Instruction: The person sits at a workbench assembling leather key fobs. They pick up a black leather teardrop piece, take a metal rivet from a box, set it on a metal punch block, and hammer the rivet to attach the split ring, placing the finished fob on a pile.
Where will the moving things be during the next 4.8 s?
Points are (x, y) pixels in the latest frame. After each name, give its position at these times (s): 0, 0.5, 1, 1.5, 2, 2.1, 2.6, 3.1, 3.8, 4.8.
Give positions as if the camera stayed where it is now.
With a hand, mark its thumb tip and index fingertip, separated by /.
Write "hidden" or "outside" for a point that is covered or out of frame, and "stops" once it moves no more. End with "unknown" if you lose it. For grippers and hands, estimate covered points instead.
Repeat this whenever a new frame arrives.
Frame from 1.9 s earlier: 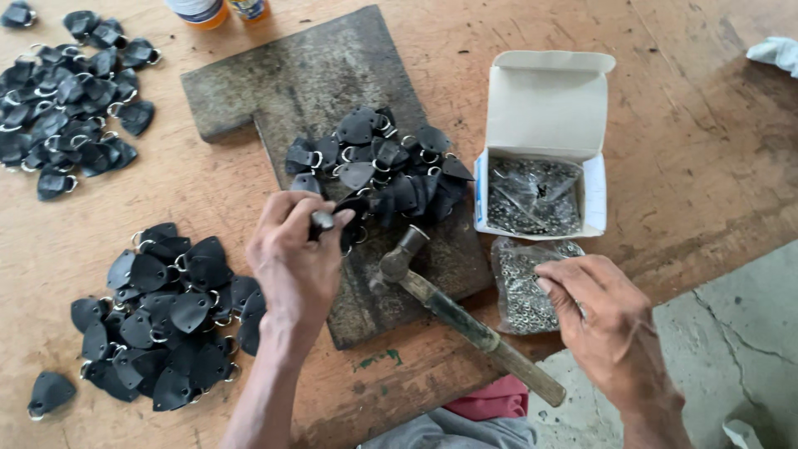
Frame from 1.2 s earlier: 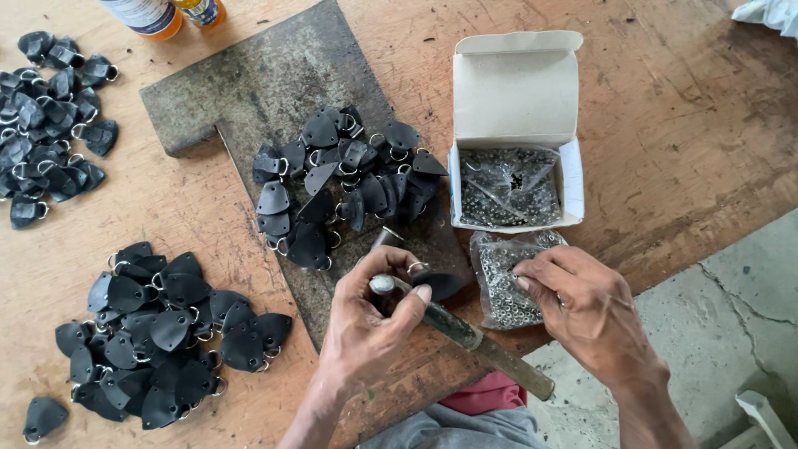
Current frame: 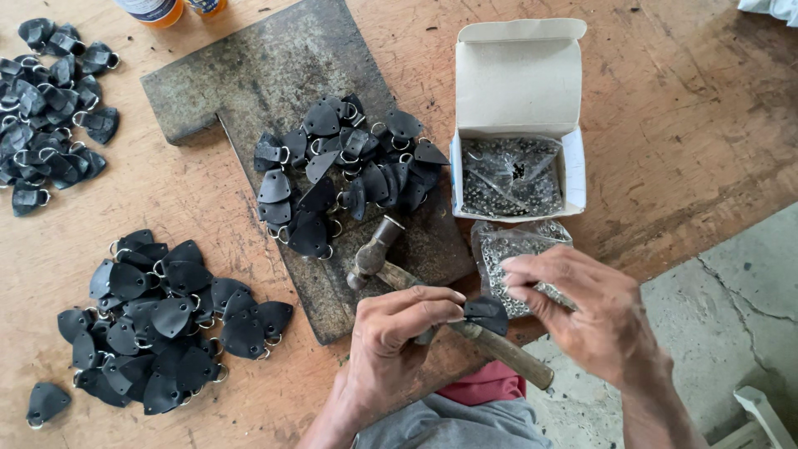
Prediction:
metal rivet punch: (424, 334) (428, 334) (438, 308) (402, 299) (383, 297) (380, 297) (369, 300) (363, 313) (361, 332) (320, 320)
black leather key fob: (484, 314) (486, 321) (487, 287) (462, 272) (440, 264) (436, 261) (414, 264) (398, 266) (398, 298) (369, 281)
left hand: (428, 331)/(454, 310) (444, 322)/(454, 304) (469, 296)/(465, 283) (444, 286)/(446, 283) (424, 281)/(427, 276) (418, 281)/(423, 276) (406, 282)/(410, 277) (398, 292)/(397, 281) (393, 311)/(392, 312) (329, 330)/(319, 307)
right hand: (509, 294)/(507, 268) (489, 316)/(476, 272) (526, 230)/(530, 215) (519, 182)/(517, 174) (535, 155)/(537, 151) (537, 151)/(545, 146) (438, 277)/(435, 273) (412, 285)/(405, 275) (413, 300)/(401, 281) (392, 303)/(353, 251)

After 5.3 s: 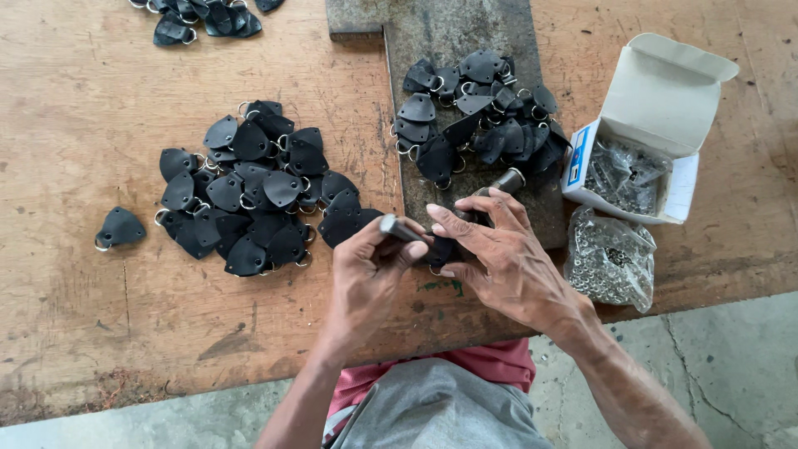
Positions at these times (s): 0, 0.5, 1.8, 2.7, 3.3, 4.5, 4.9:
ball-peen hammer: (501, 190) (501, 190) (735, 328) (530, 245) (506, 250) (539, 273) (539, 273)
metal rivet punch: (404, 232) (419, 236) (463, 226) (408, 235) (385, 231) (443, 255) (475, 299)
black leather key fob: (440, 252) (439, 251) hidden (437, 240) (327, 193) (335, 196) (335, 196)
black leather key fob: (436, 158) (436, 158) (436, 158) (436, 158) (436, 158) (513, 228) (545, 265)
left hand: (425, 247)/(423, 234) (433, 249)/(426, 242) (460, 238)/(458, 219) (435, 248)/(416, 225) (364, 228)/(375, 225) (472, 252)/(470, 240) (484, 291)/(499, 271)
right hand: (443, 276)/(430, 204) (467, 262)/(463, 200) outside (516, 255)/(525, 206) (497, 270)/(503, 223) (591, 286)/(592, 275) (578, 292)/(580, 280)

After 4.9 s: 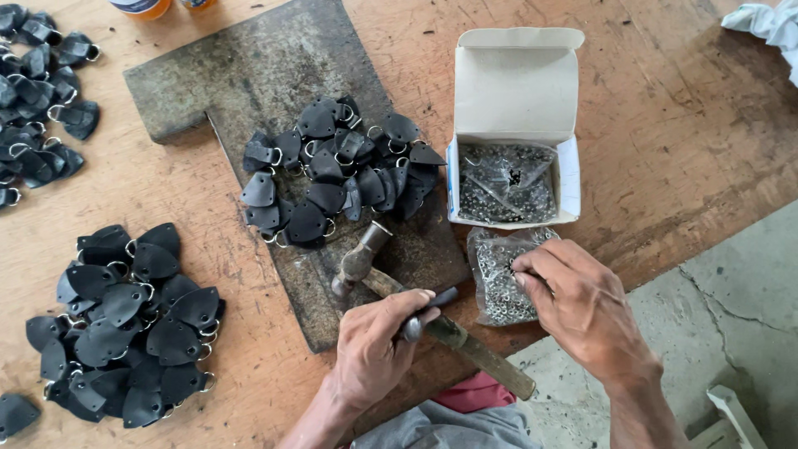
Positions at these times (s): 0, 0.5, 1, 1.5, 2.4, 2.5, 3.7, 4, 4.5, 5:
metal rivet punch: (413, 328) (408, 355) (372, 389) (331, 395) (383, 316) (379, 314) (361, 307) (361, 319) (352, 335) (280, 328)
black leather key fob: (439, 298) (449, 316) (391, 381) (305, 394) (413, 299) (411, 297) (380, 288) (378, 298) (365, 323) (326, 297)
left hand: (424, 315)/(428, 293) (420, 345)/(423, 322) (392, 377)/(400, 348) (357, 358)/(351, 346) (419, 313)/(414, 307) (419, 309)/(414, 301) (405, 302)/(402, 292) (405, 311)/(397, 298) (382, 322)/(379, 320) (260, 323)/(273, 298)
right hand: (523, 280)/(522, 266) (536, 285)/(534, 273) (440, 343)/(423, 328) (381, 354)/(363, 318) (547, 174)/(543, 166) (539, 176)/(537, 166) (412, 290)/(407, 285) (404, 299)/(411, 271) (400, 312)/(388, 292) (356, 292)/(333, 261)

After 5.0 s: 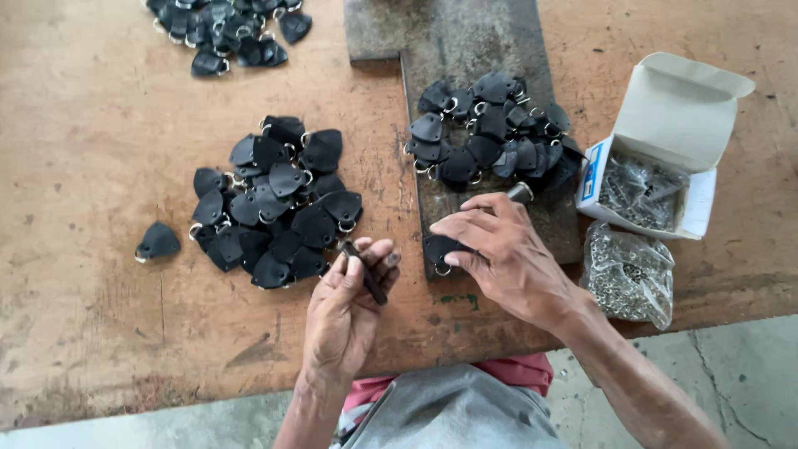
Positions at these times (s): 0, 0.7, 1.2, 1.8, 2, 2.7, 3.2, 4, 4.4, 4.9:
ball-peen hammer: (514, 197) (514, 197) (514, 197) (514, 197) (529, 256) (593, 269) (551, 281) (537, 268) (529, 272) (526, 275)
metal rivet punch: (364, 273) (380, 248) (417, 249) (434, 247) (448, 247) (470, 242) (461, 245) (426, 330) (376, 285) (433, 231)
black leather key fob: (441, 251) (445, 265) (451, 270) (452, 263) (452, 263) hidden hidden (464, 298) (421, 290) (393, 275)
left hand: (351, 262)/(365, 245) (383, 252)/(393, 234) (432, 268)/(435, 254) (440, 263)/(437, 250) (445, 265)/(448, 244) (454, 257)/(461, 232) (453, 259)/(460, 236) (448, 301)/(439, 306) (419, 297)/(398, 282) (429, 230)/(440, 205)
right hand: (448, 263)/(437, 228) (451, 289)/(437, 225) (454, 293)/(441, 229) (506, 262)/(518, 221) (505, 265)/(537, 222) (584, 286)/(583, 279) (542, 294)/(538, 274) (518, 273)/(522, 230) (513, 286)/(517, 245) (501, 290)/(502, 253)

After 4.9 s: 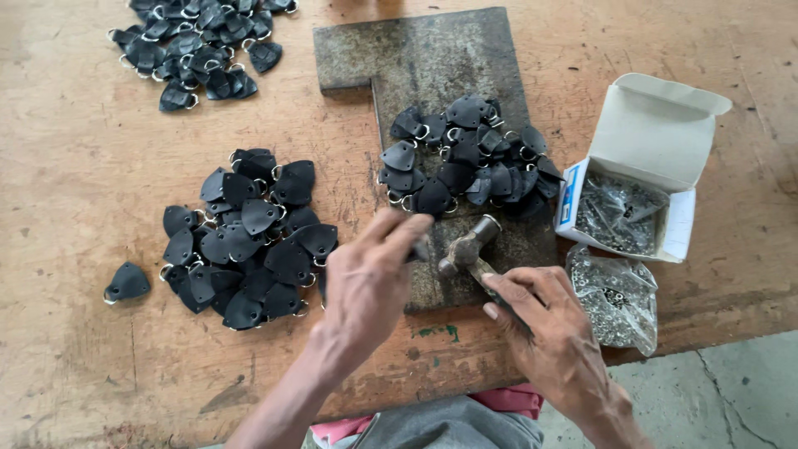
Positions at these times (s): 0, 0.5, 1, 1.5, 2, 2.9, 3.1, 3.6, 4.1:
ball-peen hammer: (505, 299) (542, 327) stops
metal rivet punch: (415, 251) (436, 267) (458, 285) (483, 309) (489, 314) (501, 331) (501, 313) (486, 288) (479, 273)
black leather key fob: (374, 301) (342, 286) stops
black leather key fob: hidden (406, 189) (498, 283) (521, 313) (531, 315) (543, 338) (538, 320) (534, 285) (524, 271)
left hand: (411, 250)/(421, 224) (396, 210)/(419, 186) (484, 295)/(485, 275) (489, 309)/(511, 294) (500, 310)/(518, 298) (490, 331)/(534, 311) (512, 314)/(531, 293) (522, 298)/(513, 282) (509, 282)/(507, 274)
right hand: (486, 309)/(485, 272) (529, 322)/(527, 295) (583, 309)/(582, 302) (579, 312)/(583, 297) (582, 304)/(579, 294) (542, 326)/(544, 312) (557, 343)/(541, 308) (589, 241)/(590, 232) (620, 222)/(619, 209)

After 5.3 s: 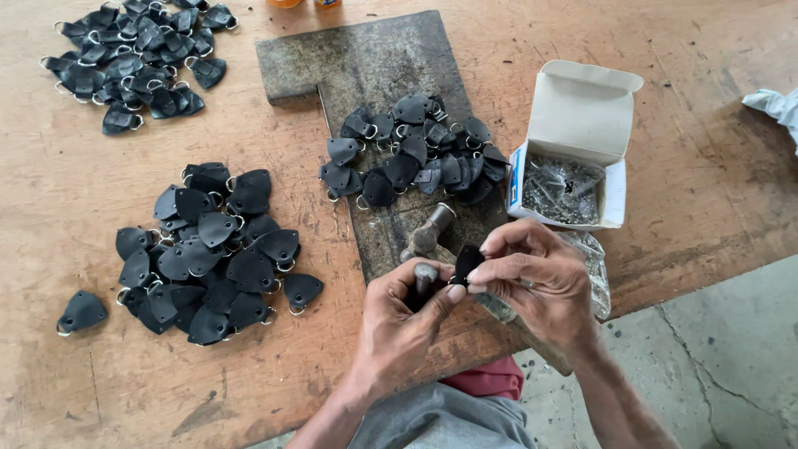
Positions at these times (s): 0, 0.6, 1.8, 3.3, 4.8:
ball-peen hammer: (493, 306) (493, 306) (493, 306) (492, 247) (468, 276)
metal rivet punch: (423, 282) (422, 326) (325, 293) (407, 258) (382, 268)
black leather key fob: (468, 263) (460, 308) (400, 285) (408, 275) hidden
left hand: (462, 290)/(457, 281) (456, 330)/(448, 309) (327, 296)/(336, 281) (402, 276)/(404, 248) (393, 278)/(377, 268)
right hand: (472, 285)/(473, 274) (464, 322)/(466, 300) (412, 306)/(384, 252) (482, 266)/(496, 245) (465, 282)/(456, 238)

